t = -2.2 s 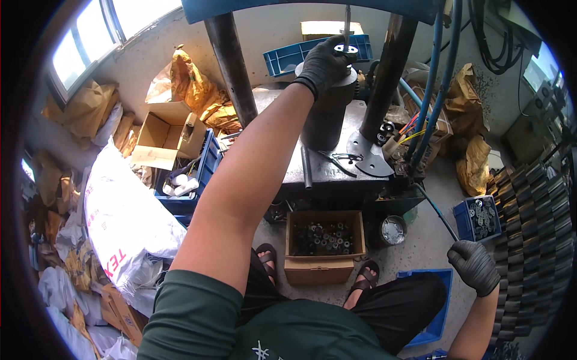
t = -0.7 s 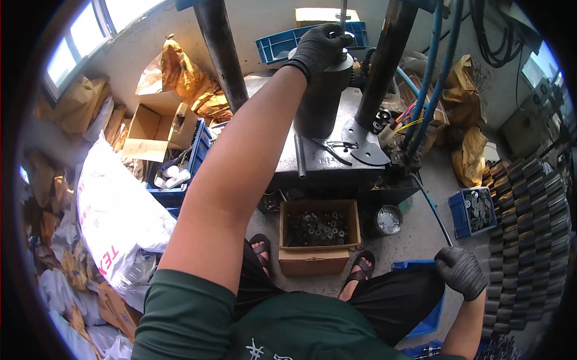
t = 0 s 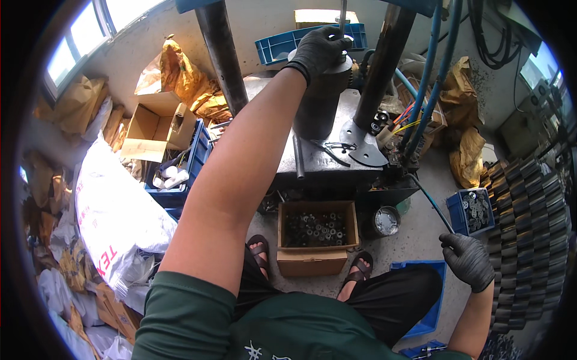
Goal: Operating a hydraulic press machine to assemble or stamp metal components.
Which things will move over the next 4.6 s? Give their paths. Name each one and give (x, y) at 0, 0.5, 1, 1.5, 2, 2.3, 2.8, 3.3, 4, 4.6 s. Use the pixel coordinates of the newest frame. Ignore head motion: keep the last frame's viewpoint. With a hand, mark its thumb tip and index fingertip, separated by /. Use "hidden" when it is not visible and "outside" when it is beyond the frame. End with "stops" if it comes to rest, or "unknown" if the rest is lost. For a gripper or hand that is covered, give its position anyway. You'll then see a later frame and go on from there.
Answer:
steel rotor shaft assembly: (342, 34) (342, 36) (343, 37) (362, 127) (365, 220) (352, 232) (334, 202) (321, 203) (368, 205) (483, 351)
blue press lever with ball knob: (434, 207) (435, 202) (456, 158) (454, 167) (451, 200) stops
left hand: (353, 43)/(344, 39) (353, 44)/(343, 37) (351, 52)/(344, 38) (360, 146)/(367, 112) (351, 223)/(376, 197) (345, 233)/(369, 214) (338, 209)/(344, 189) (318, 203)/(325, 182) (314, 185)/(316, 177) (307, 198)/(313, 186)
right hand: (448, 249)/(445, 237) (455, 239)/(452, 226) (491, 111)/(489, 102) (488, 135)/(488, 113) (387, 210)/(362, 209) (377, 203)/(346, 205) (361, 199)/(344, 191) (330, 217)/(332, 203) (367, 223)/(364, 222) (485, 349)/(481, 353)

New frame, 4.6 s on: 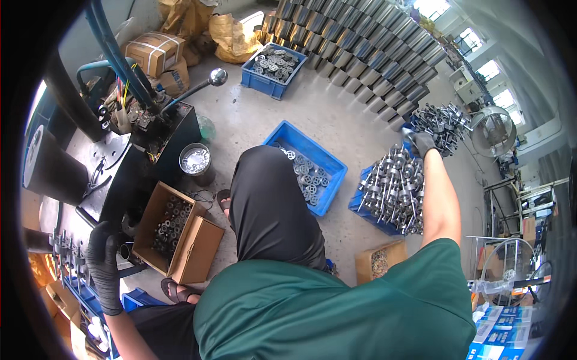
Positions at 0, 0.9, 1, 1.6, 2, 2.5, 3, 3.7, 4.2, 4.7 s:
small metal bearing rings: hidden hidden hidden hidden hidden hidden hidden hidden (122, 196) (94, 194)
left hand: (111, 239)/(107, 226) (76, 233)/(72, 223) (68, 235)/(66, 227) (65, 239)/(67, 234) (66, 235)/(67, 230) (67, 249)/(66, 241) (59, 257)/(59, 249) (55, 267)/(55, 262) (56, 273)/(57, 269) (62, 258)/(64, 252)
right hand: (411, 134)/(410, 140) (322, 108)/(322, 105) (288, 108)/(287, 103) (181, 231)/(176, 228) (163, 252)/(159, 246) (173, 236)/(169, 229) (181, 238)/(176, 229) (181, 237)/(172, 227) (138, 203)/(132, 205) (104, 201)/(99, 200)

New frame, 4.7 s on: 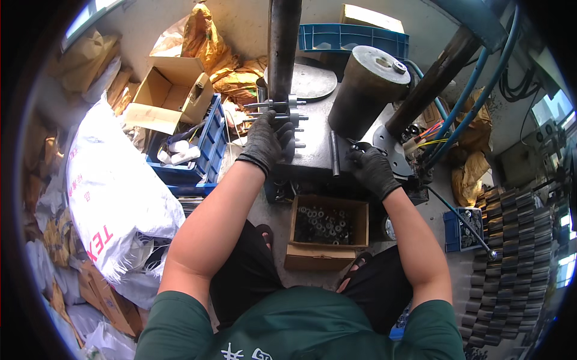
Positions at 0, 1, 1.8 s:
steel rotor shaft assembly: (283, 119) (318, 135) (323, 135)
left hand: (269, 112)/(276, 115) (336, 135)/(331, 141) (328, 151)/(329, 138)
right hand: (352, 165)/(350, 157) (367, 184)/(367, 174) (405, 77)/(409, 73)

